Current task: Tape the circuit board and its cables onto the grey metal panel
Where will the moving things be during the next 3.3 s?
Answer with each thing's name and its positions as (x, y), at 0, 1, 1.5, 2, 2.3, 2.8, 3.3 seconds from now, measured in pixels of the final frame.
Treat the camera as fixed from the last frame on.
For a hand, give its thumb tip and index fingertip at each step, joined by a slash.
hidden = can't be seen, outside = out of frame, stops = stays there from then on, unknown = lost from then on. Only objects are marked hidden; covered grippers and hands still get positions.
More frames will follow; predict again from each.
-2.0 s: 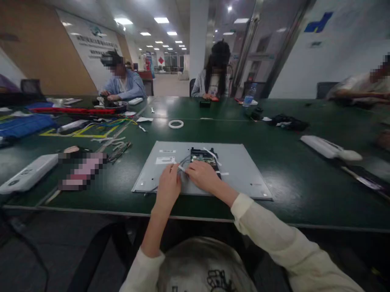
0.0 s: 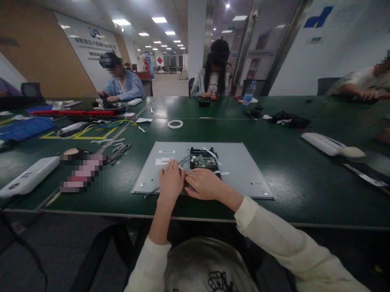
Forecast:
grey metal panel: (202, 168) (202, 168) (208, 164) (235, 158) (260, 156) (288, 158) (290, 157)
left hand: (182, 170)/(179, 162) (171, 167)/(165, 154) (170, 167)/(167, 156) (174, 168)/(170, 157) (177, 170)/(171, 158) (179, 170)/(173, 159) (180, 172)/(177, 161)
right hand: (186, 189)/(188, 183) (185, 198)/(172, 177) (185, 184)/(180, 166) (202, 158)/(202, 148) (221, 148)/(223, 141) (243, 144)/(248, 139) (250, 144)/(260, 142)

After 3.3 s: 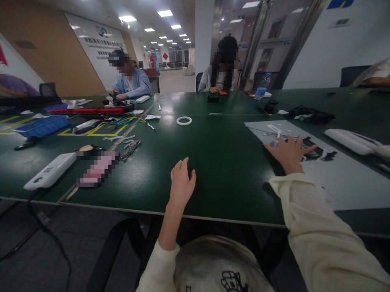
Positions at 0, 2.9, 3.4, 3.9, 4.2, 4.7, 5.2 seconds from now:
grey metal panel: (314, 157) (328, 155) stops
circuit board in black bracket with cables: (308, 150) (317, 148) (311, 145) (305, 142) (283, 137) (215, 159) (210, 164)
left hand: (193, 171)/(189, 159) (205, 181)/(213, 173) (205, 181)/(213, 173) (205, 180)/(213, 173) (205, 181)/(213, 173) (204, 175)/(211, 166) (214, 184)/(219, 168)
right hand: (267, 142)/(278, 140) (332, 145)/(323, 145) unknown

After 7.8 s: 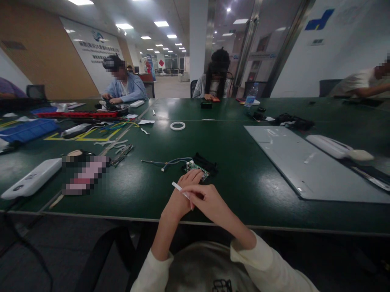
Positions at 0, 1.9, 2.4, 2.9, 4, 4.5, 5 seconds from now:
grey metal panel: (306, 158) hidden (303, 166) stops
white tape strip: (272, 141) (272, 141) (272, 141) (272, 141) (270, 143) (232, 135) (191, 167)
white tape strip: (181, 190) (187, 195) stops
white tape strip: (310, 157) (310, 157) (315, 160) (321, 163) hidden hidden (182, 183)
left hand: (196, 192)/(206, 176) (203, 188)/(206, 175) (203, 188)/(206, 174) (203, 188)/(207, 175) (202, 188)/(206, 174) (202, 188)/(206, 174) (199, 189)/(204, 176)

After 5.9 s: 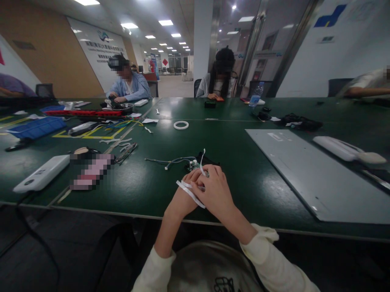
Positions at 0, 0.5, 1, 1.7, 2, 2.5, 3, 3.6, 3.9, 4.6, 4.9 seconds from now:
grey metal panel: (310, 167) (310, 167) (310, 167) (310, 167) (310, 167) (310, 167) (296, 169) (276, 170) (274, 170) (269, 170) (263, 172)
white tape strip: (202, 163) (205, 164) (180, 193) (186, 203) (186, 203) (187, 203) (187, 203) (186, 203) stops
white tape strip: (187, 185) (195, 187) (196, 188) (189, 186) (196, 187) (197, 187) (197, 187) (196, 187) (196, 187) (192, 185) (192, 185)
left hand: (203, 190)/(210, 176) (204, 189)/(211, 174) (206, 188)/(208, 174) (203, 188)/(209, 175) (206, 188)/(210, 174) (206, 188)/(209, 174) (206, 188)/(209, 174) (204, 189)/(209, 174) (203, 189)/(208, 174) (202, 184)/(205, 170) (202, 183)/(204, 169)
right hand: (194, 183)/(199, 188) (207, 177)/(204, 172) (188, 204)/(178, 198) (194, 197)/(185, 190) (235, 152)/(238, 143) (244, 151)/(252, 148) (230, 159)/(236, 151) (224, 165)/(223, 164) (227, 162)/(224, 161) (221, 168)/(224, 158) (217, 175)/(217, 164)

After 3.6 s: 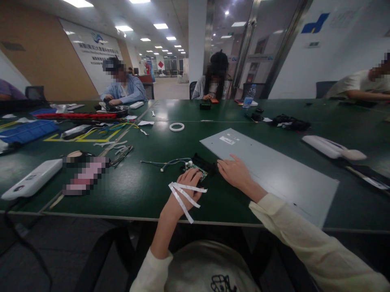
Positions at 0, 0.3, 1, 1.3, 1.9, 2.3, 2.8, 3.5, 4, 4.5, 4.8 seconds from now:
grey metal panel: (265, 168) (263, 168) (260, 169) (254, 170) (235, 173) (228, 175) (222, 175) (220, 175) (217, 174) (210, 176) (207, 176)
circuit board in black bracket with cables: (197, 170) (198, 170) (195, 166) (194, 165) (193, 161) (194, 165) (200, 170) (198, 171) (198, 171) (198, 171) (187, 174)
white tape strip: (182, 204) (181, 204) (178, 204) (178, 204) (177, 205) (178, 205) (180, 204) (155, 198) (154, 200) (153, 204) (162, 206)
white tape strip: (186, 195) (186, 196) (184, 196) (184, 197) (183, 197) (184, 198) (186, 197) (156, 187) (154, 190) (154, 194) (163, 194)
white tape strip: (191, 187) (191, 187) (186, 185) (186, 185) (184, 186) (187, 188) (189, 187) (157, 177) (155, 179) (154, 184) (163, 183)
left hand: (199, 189)/(203, 174) (198, 189)/(203, 174) (197, 185)/(200, 171) (197, 183)/(199, 170) (196, 180)/(196, 164) (198, 183)/(199, 166) (201, 187)/(200, 165) (168, 171)/(161, 161) (165, 173)/(159, 163) (163, 178)/(158, 168) (173, 178)/(174, 168)
right hand: (219, 166)/(217, 165) (221, 163)/(219, 161) (216, 168)/(218, 158) (212, 175)/(212, 164) (207, 203)/(201, 183) (209, 215)/(198, 194) (208, 220)/(196, 205) (258, 164)/(262, 153) (263, 167)/(261, 156) (252, 170)/(250, 160) (240, 172)/(237, 161)

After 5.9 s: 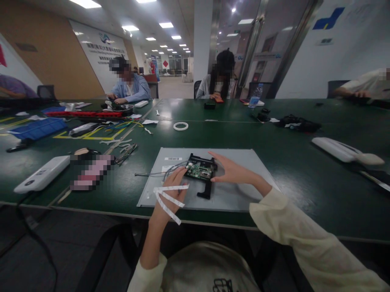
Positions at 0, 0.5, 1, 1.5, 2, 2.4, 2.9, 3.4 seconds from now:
circuit board in black bracket with cables: (200, 170) (201, 169) (209, 170) stops
white tape strip: (166, 209) (168, 209) (168, 210) (168, 208) (168, 204) (167, 200) (167, 200) (178, 174)
white tape strip: (171, 199) (173, 198) (173, 200) (172, 198) (172, 195) (170, 190) (171, 190) (180, 160)
white tape strip: (174, 187) (176, 188) (176, 189) (174, 187) (173, 185) (171, 182) (171, 181) (186, 152)
left hand: (185, 183)/(188, 170) (186, 185)/(188, 171) (186, 184)/(189, 171) (182, 183)/(182, 170) (182, 184)/(182, 170) (182, 181)/(181, 169) (182, 181)/(182, 168) (201, 155)/(202, 142)
right hand: (212, 183)/(208, 153) (207, 180)/(208, 152) (220, 179)/(218, 151) stops

